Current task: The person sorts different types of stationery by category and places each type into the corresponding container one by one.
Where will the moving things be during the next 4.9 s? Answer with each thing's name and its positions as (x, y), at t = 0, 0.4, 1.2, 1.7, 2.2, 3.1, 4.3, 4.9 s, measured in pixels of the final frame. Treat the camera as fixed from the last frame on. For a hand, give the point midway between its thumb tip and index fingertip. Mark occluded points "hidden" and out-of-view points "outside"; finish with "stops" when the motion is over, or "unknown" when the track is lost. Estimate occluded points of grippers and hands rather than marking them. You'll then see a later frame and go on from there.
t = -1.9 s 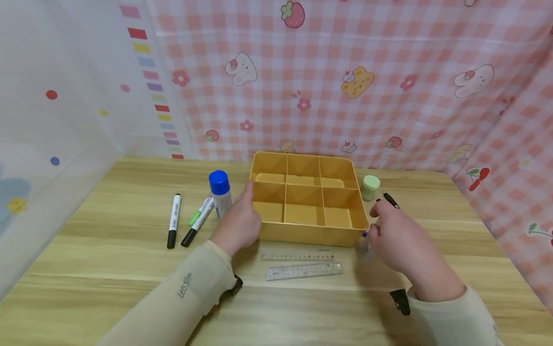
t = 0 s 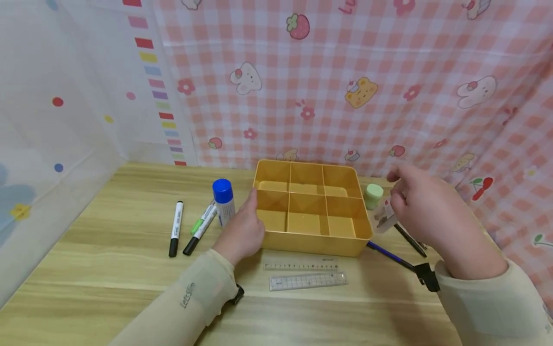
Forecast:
clear plastic case with white label: (385, 215) (360, 178) (336, 184) (330, 187) (333, 187) (339, 190) (348, 187) (348, 187)
right hand: (384, 185) (361, 159) (332, 166) (326, 171) (333, 172) (344, 177) (373, 174) (361, 189)

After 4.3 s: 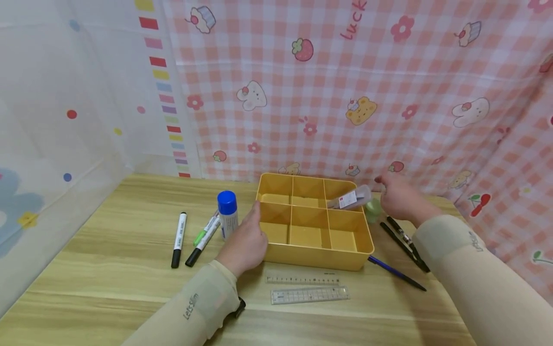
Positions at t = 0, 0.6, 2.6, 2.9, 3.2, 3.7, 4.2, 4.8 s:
small pale green bottle: (372, 210) (371, 206) hidden hidden (379, 200) (386, 186) (354, 208) (339, 234)
right hand: (373, 187) (361, 202) unknown

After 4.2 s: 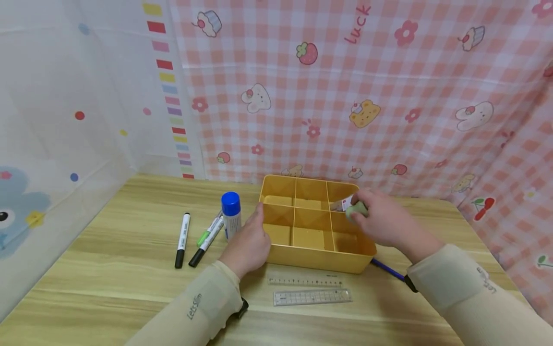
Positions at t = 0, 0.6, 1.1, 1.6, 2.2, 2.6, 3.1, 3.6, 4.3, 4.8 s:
small pale green bottle: (357, 210) (342, 236) hidden hidden hidden hidden hidden hidden (345, 239) (345, 239)
right hand: (346, 208) (332, 227) (330, 230) (329, 233) (328, 238) (328, 239) (327, 238) (326, 235) (365, 211) (390, 210)

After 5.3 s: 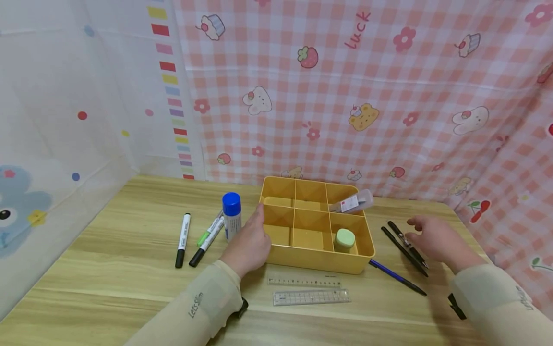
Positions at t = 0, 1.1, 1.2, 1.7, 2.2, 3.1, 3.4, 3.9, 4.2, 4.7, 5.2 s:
black capped pen with clear barrel: (408, 243) (406, 241) (406, 241) (406, 241) (406, 241) (408, 239) (407, 235) (405, 222) (405, 215) (402, 206) (389, 203)
right hand: (399, 227) (401, 244) (402, 244) (403, 244) (404, 244) (404, 243) (401, 239) (401, 230) (400, 223) (396, 214) (383, 211)

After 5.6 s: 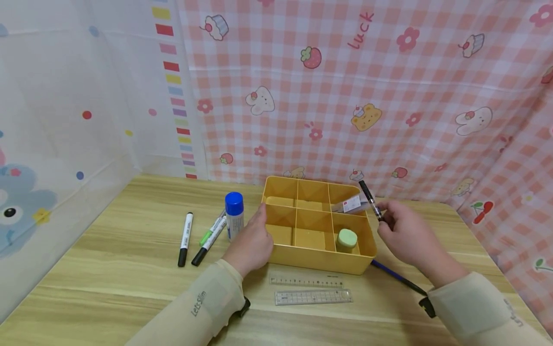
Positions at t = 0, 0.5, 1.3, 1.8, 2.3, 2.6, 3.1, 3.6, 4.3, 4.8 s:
black capped pen with clear barrel: (373, 204) (354, 213) (338, 224) (337, 224) (337, 226) (337, 226) (339, 225) (336, 228) stops
right hand: (371, 214) (352, 220) (338, 230) stops

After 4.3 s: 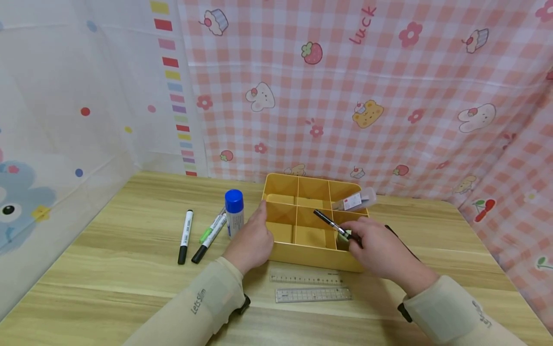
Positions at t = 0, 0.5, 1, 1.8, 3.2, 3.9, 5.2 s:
black capped pen with clear barrel: (336, 227) (334, 225) (329, 225) (319, 227) (314, 237) stops
right hand: (340, 233) (337, 230) (331, 229) (317, 229) (354, 221) (379, 249) (376, 262)

